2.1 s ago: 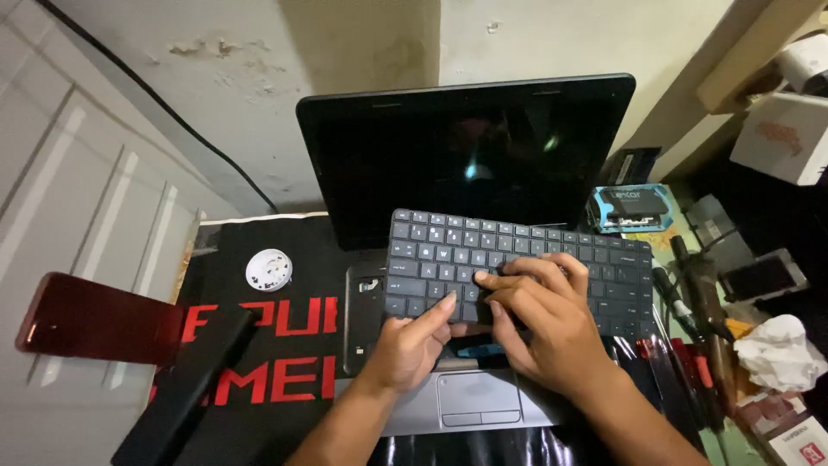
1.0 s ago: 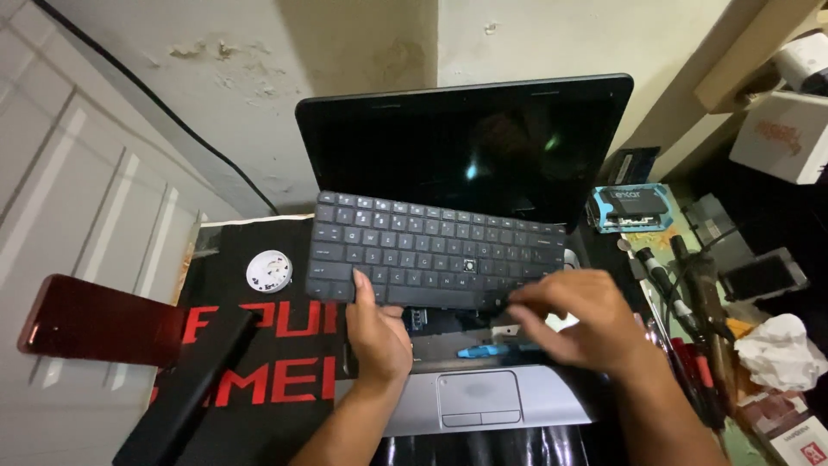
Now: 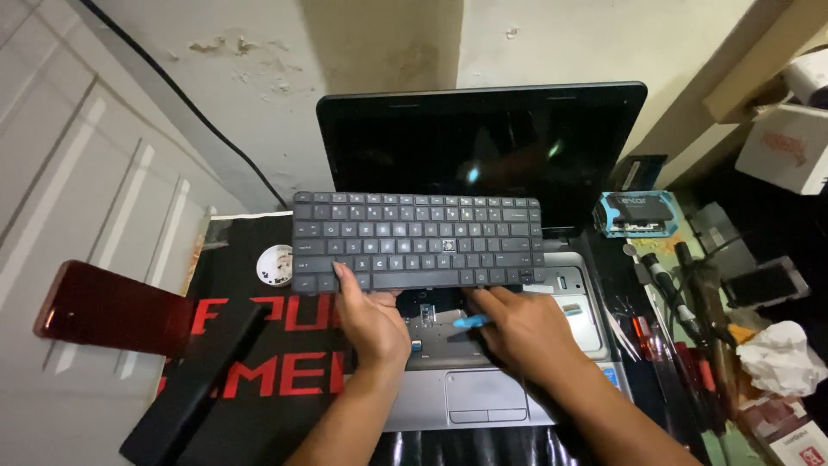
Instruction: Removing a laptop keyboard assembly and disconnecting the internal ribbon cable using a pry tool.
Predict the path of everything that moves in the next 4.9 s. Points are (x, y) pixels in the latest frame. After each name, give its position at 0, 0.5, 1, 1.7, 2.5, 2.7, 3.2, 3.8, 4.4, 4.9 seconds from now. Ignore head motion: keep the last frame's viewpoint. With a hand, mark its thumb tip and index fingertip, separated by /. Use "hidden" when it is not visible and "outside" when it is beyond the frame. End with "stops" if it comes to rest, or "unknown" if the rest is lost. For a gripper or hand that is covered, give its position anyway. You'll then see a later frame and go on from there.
black laptop keyboard: (418, 242) (426, 246) (456, 259) (478, 263) (472, 272) stops
blue toothbrush: (492, 318) (496, 325) (541, 315) (555, 305) (562, 304) (561, 308) (581, 302) (569, 302) (583, 274) (571, 252)
small black keycap: hidden hidden hidden hidden hidden (502, 279) (499, 308) (492, 303) (457, 273) (455, 271)
left hand: (335, 274)/(357, 262) (345, 267)/(373, 269) (385, 263)/(396, 256) (472, 311)/(466, 336) (439, 317)/(444, 290) (444, 321)/(445, 291) (498, 326)/(501, 293) (487, 310)/(494, 290) (447, 273)/(452, 267) (450, 276)/(456, 255)
right hand: (478, 325)/(467, 289) (479, 322)/(477, 313) (498, 324)/(494, 308) (515, 302)/(503, 295) (509, 289)/(507, 284) (510, 287)/(505, 282) (504, 311)/(509, 301) (497, 308)/(500, 298) (591, 236)/(542, 281) (548, 263)/(549, 247)

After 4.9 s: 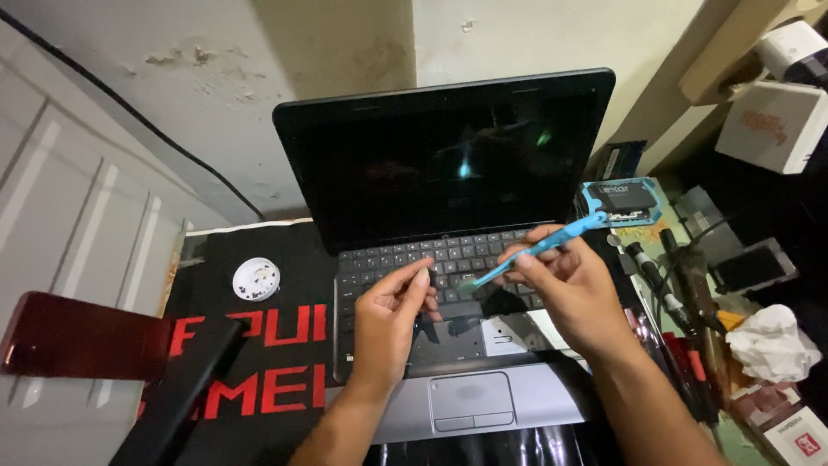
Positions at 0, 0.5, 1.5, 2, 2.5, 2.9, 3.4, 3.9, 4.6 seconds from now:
blue toothbrush: (533, 251) (508, 267) (530, 255) (510, 269) (543, 239) (529, 245) stops
small black keycap: (431, 273) (453, 286) (443, 279) (450, 291) stops
left hand: (425, 279)/(431, 257) (443, 289)/(457, 275) (446, 289)/(443, 285) (444, 289)/(447, 295) (444, 290)/(450, 296) (443, 289)/(446, 295) (442, 288)/(444, 295) (442, 291)/(446, 295) (446, 293)/(449, 296)
right hand: (523, 260)/(523, 243) (497, 284)/(501, 218) (515, 258)/(513, 251) (492, 291)/(504, 222) (529, 247)/(574, 190) (509, 263)/(546, 202) (516, 257)/(551, 198) (514, 256)/(546, 200) (518, 259)/(543, 202)

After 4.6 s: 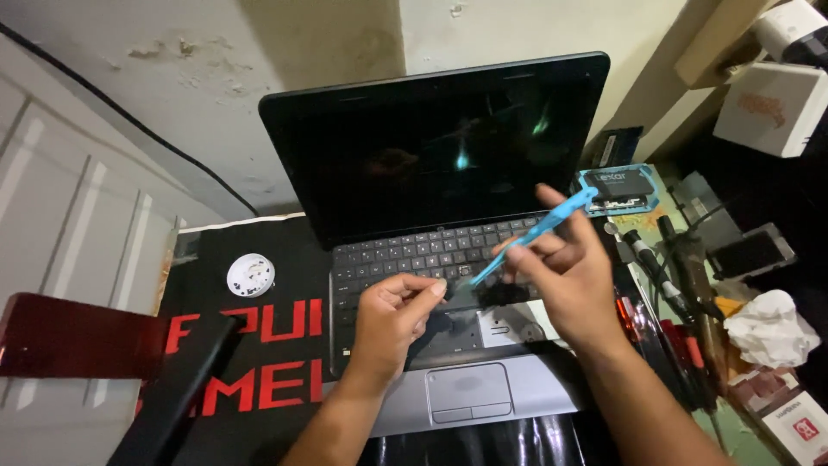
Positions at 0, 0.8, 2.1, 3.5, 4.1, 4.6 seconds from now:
blue toothbrush: (525, 239) (545, 226) (529, 236) (532, 232) stops
right hand: (513, 251)/(538, 192) (530, 235)/(566, 182) (516, 244)/(546, 184) (516, 241)/(548, 188) (523, 235)/(556, 183) (521, 234)/(552, 184)

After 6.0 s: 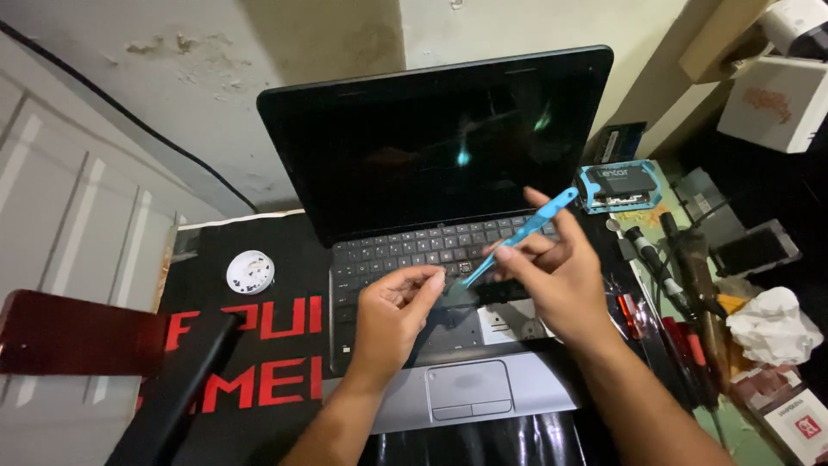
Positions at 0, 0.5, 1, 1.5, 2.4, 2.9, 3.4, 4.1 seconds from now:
blue toothbrush: (515, 241) (509, 246) (539, 225) (536, 226) (504, 253) (535, 227) (507, 245) (531, 230)
right hand: (499, 252)/(523, 193) (493, 257)/(516, 196) (529, 229)/(552, 184) (525, 236)/(541, 188) (489, 272)/(496, 206) (520, 235)/(540, 189) (490, 262)/(501, 210) (511, 246)/(523, 208)

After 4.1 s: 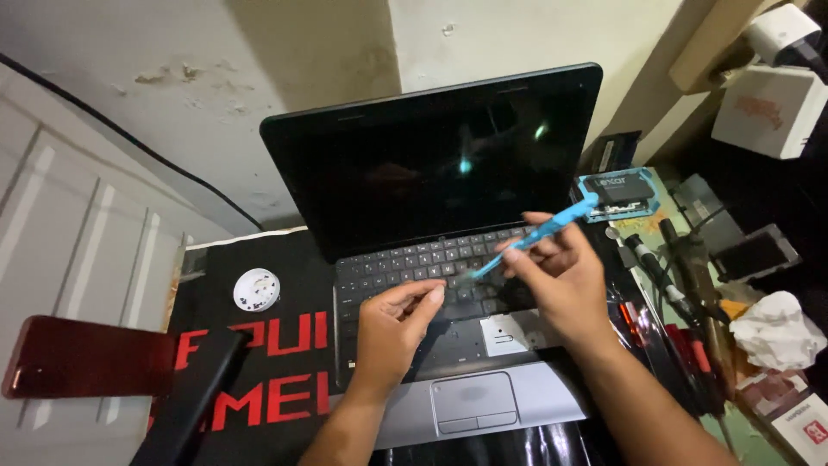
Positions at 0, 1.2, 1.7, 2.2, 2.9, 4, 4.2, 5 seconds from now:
small black keycap: (449, 291) (450, 291) (451, 292) (448, 289) (450, 290) (457, 294) (452, 295) (462, 303)
left hand: (439, 293)/(447, 285) (440, 293)/(449, 286) (442, 294)/(449, 285) (438, 293)/(443, 283) (441, 294)/(444, 286) (449, 299)/(454, 287) (445, 293)/(450, 290) (456, 303)/(457, 297)
right hand: (510, 257)/(521, 219) (519, 247)/(531, 214) (513, 252)/(527, 218) (501, 261)/(517, 221) (523, 244)/(540, 206) (513, 258)/(526, 207) (510, 267)/(521, 208) (520, 254)/(539, 200)

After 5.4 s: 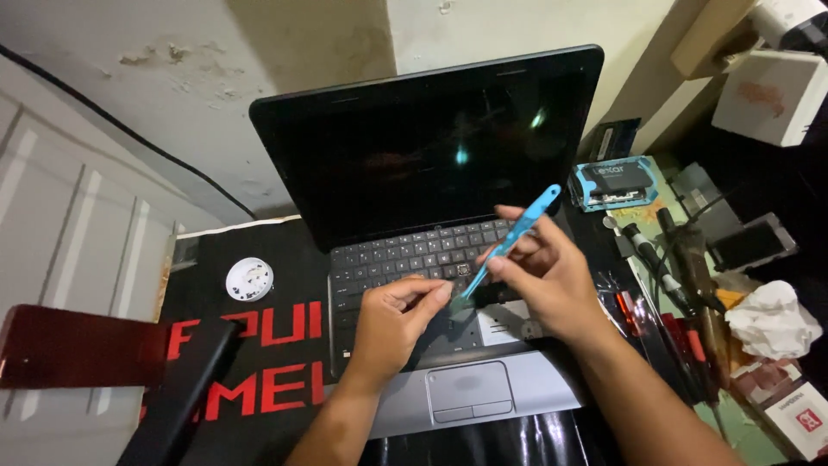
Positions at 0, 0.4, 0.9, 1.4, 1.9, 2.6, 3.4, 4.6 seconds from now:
blue toothbrush: (508, 243) (514, 244) (511, 245) (557, 215) (513, 233) (548, 240) (517, 254) (555, 236)
small black keycap: (455, 290) (453, 288) (453, 289) (448, 294) (440, 291) (438, 281) stops
left hand: (451, 290)/(452, 283) (449, 286)/(449, 280) (446, 286)/(448, 282) (442, 284)/(453, 282) (433, 279)/(447, 278) (434, 283)/(433, 270) (436, 287)/(417, 275) (431, 286)/(413, 280)
right hand: (490, 267)/(502, 207) (495, 265)/(510, 204) (491, 271)/(504, 209) (543, 225)/(556, 181) (501, 261)/(506, 231) (524, 240)/(531, 231) (500, 259)/(494, 253) (535, 233)/(536, 236)

